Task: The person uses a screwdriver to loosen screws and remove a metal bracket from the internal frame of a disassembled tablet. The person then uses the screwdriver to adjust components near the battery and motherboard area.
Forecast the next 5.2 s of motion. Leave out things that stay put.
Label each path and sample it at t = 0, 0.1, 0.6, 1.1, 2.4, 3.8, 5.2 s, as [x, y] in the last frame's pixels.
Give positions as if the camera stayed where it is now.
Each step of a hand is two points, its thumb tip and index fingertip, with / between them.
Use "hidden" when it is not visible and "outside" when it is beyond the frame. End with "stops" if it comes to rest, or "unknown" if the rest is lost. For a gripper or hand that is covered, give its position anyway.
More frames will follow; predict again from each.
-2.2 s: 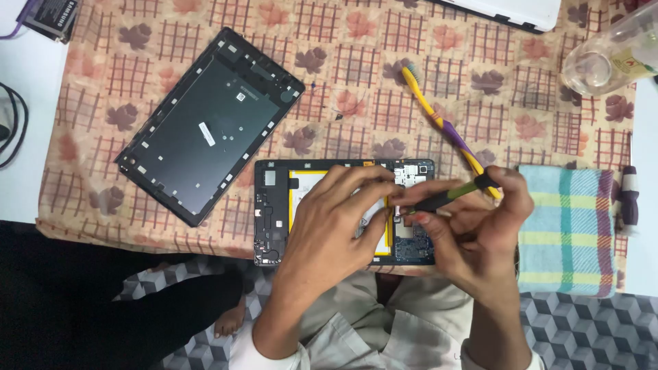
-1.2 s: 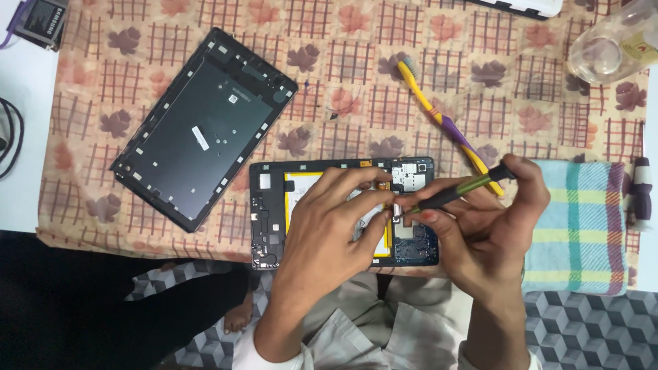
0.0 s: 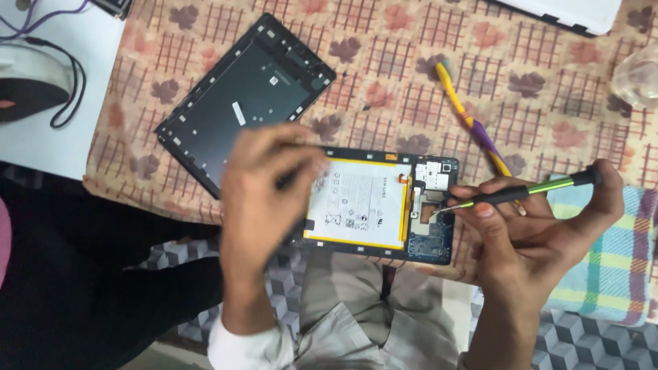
black and green screwdriver: [519, 192] [514, 189] [523, 185] [496, 217] [478, 241] [516, 239] [501, 243]
silver metal bracket: [429, 179] [429, 179] [429, 179] [429, 179] [438, 181] stops
left hand: [318, 169]/[317, 156] [279, 137]/[274, 125] [346, 186]/[350, 180] [406, 198]/[403, 172] [401, 196]/[398, 165] [401, 209]/[407, 180] [398, 205]/[412, 178]
right hand: [478, 200]/[594, 165] [472, 198]/[589, 165] [483, 203]/[604, 169] [453, 217]/[526, 196] [443, 210]/[454, 210] [476, 211]/[469, 218] [458, 210]/[463, 204]

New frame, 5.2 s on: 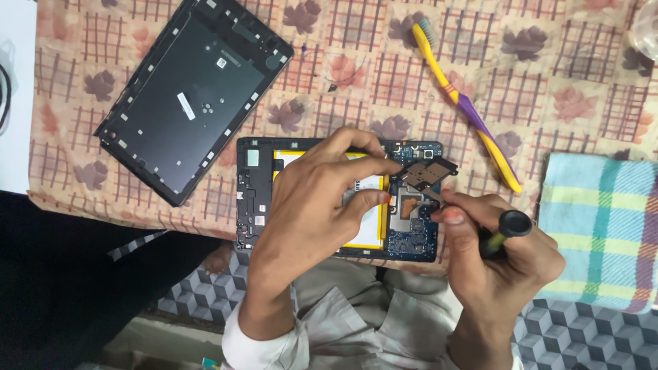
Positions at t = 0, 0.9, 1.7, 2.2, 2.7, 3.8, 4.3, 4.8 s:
black and green screwdriver: [497, 241] [499, 239] [500, 242] [505, 243] [511, 243] stops
left hand: [379, 199]/[395, 167] [383, 188]/[382, 169] [387, 188]/[390, 170] [391, 186]/[389, 169] [380, 192]/[392, 178] [385, 179]/[390, 161] [381, 203]/[403, 139] [390, 202]/[399, 131]
right hand: [449, 202]/[454, 194] [450, 207]/[455, 199] [450, 206]/[456, 202] [453, 210]/[467, 214] [463, 214]/[463, 206] [462, 205]/[466, 203] [462, 210]/[464, 206] [458, 207]/[459, 205]

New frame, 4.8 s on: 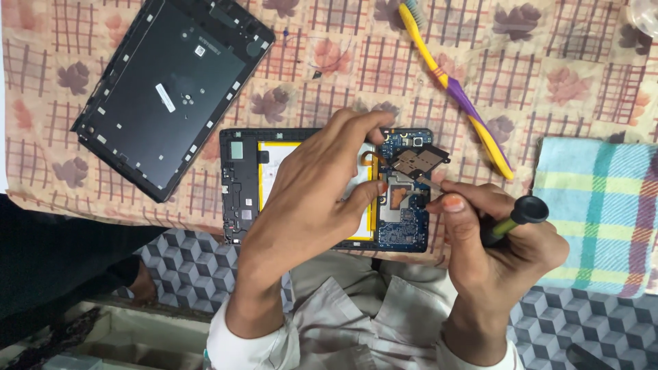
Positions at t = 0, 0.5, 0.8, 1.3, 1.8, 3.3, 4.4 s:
black and green screwdriver: [506, 225] [505, 232] [496, 237] [508, 235] [507, 232] [513, 239] [510, 231]
silver metal bracket: [419, 163] [417, 169] [435, 166] [422, 167] [422, 164] [426, 171] [425, 164]
left hand: [379, 188]/[388, 112] [389, 191]/[400, 111] [392, 197]/[401, 126] [382, 191]/[406, 117] [372, 192]/[395, 113] [375, 167]/[385, 120] [375, 147]/[373, 123]
right hand: [450, 192]/[451, 189] [454, 199]/[457, 184] [448, 209]/[457, 199] [450, 204]/[452, 192] [451, 199]/[454, 196] [459, 205]/[463, 198] [456, 199]/[460, 188]

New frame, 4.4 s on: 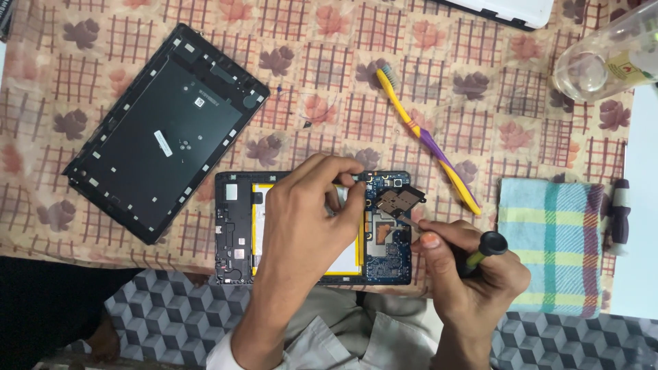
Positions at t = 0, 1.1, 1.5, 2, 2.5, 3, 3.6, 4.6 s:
black and green screwdriver: [476, 258] [404, 221] [387, 220] [499, 250] [454, 234] [448, 238] [446, 235] [443, 234]
silver metal bracket: [400, 202] [376, 222] [378, 231] [381, 216] stops
left hand: [358, 188]/[356, 168] [358, 189]/[356, 170] [354, 187]/[354, 171] [357, 189]/[352, 170] [362, 187]/[358, 169] [364, 190]/[360, 172] [363, 188]/[361, 172] [343, 204]/[361, 186]
right hand: [428, 233]/[431, 222] [405, 221]/[375, 189] [404, 227]/[370, 191] [483, 215]/[443, 209] [407, 212]/[414, 197] [406, 209]/[414, 198] [405, 209]/[411, 200] [404, 209]/[409, 200]

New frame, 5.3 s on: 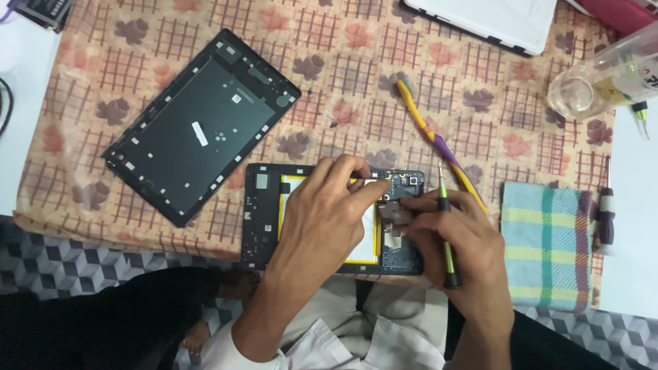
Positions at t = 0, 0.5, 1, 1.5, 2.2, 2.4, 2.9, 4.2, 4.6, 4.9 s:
black and green screwdriver: [446, 228] [456, 230] [451, 223] [456, 220] [429, 213] [451, 224] [422, 247] [428, 258] [433, 248] [442, 245]
silver metal bracket: [395, 215] [406, 197] [402, 197] [400, 194] [397, 192] [400, 195] [396, 192] stops
left hand: [355, 204]/[382, 184] [364, 208]/[382, 185] [367, 206]/[381, 184] [367, 201]/[377, 184] [385, 214]/[387, 178] [383, 213]/[387, 186] [387, 213]/[387, 175] [401, 147]/[407, 134] [389, 182]/[391, 172] [388, 219]/[394, 201]
right hand: [405, 250]/[417, 223] [426, 213]/[431, 207] [408, 210]/[424, 201] [405, 204]/[427, 197] [407, 208]/[413, 197] [425, 234]/[422, 199] [418, 254]/[411, 232] [410, 252]/[416, 245] [407, 240]/[420, 244] [409, 234]/[418, 230]

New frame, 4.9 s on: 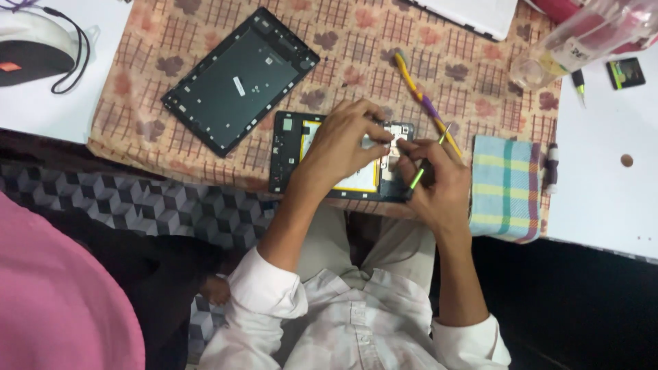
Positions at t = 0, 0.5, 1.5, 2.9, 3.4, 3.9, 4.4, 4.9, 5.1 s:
black and green screwdriver: [427, 163] [501, 167] [305, 31] [299, 39] [392, 81] [446, 172] [437, 172] stops
left hand: [385, 153]/[390, 139] [388, 148]/[388, 131] [374, 145]/[373, 130] [374, 148]/[375, 133] [375, 148]/[381, 132] [376, 147]/[384, 137] [380, 147]/[386, 140] stops
right hand: [402, 157]/[409, 152] [530, 160]/[482, 150] [289, 50]/[290, 30] [288, 51]/[291, 37] [378, 91]/[393, 76] [429, 175]/[442, 166] [422, 174]/[434, 167] stops

